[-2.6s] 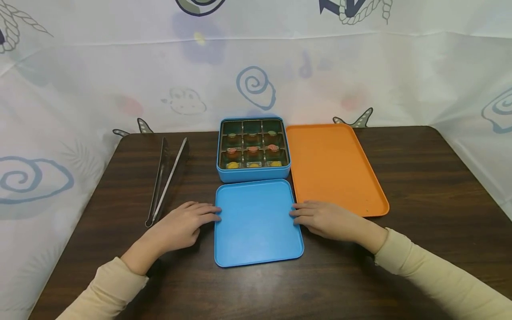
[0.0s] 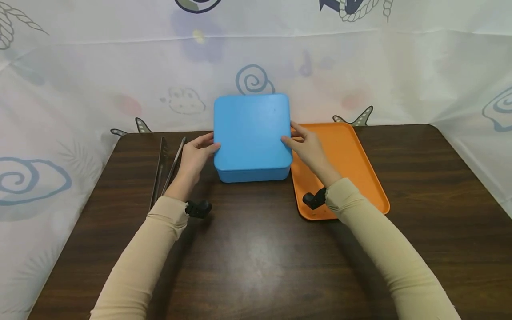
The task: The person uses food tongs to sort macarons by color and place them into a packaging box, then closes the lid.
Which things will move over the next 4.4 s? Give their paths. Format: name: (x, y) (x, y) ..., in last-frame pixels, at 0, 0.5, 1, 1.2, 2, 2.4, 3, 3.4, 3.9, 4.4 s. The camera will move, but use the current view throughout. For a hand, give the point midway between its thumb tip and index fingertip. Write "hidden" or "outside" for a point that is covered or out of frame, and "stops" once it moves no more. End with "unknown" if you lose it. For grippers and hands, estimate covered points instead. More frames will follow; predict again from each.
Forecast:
blue square box lid: (253, 132) (252, 137) (255, 143) (255, 144) (254, 145) stops
left hand: (210, 139) (211, 140) (216, 143) (226, 148) (229, 160) (229, 159) (226, 144) stops
right hand: (280, 128) (277, 133) (277, 137) (278, 138) (273, 140) (270, 142) (266, 142) stops

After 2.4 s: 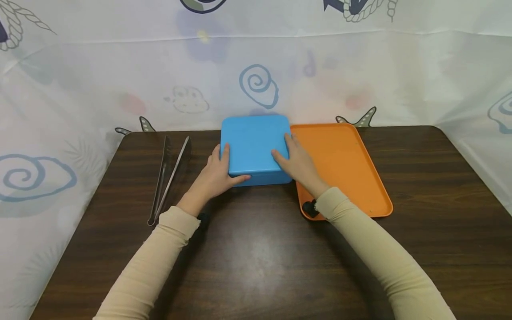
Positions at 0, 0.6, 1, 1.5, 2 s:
left hand: (232, 159) (229, 143) stops

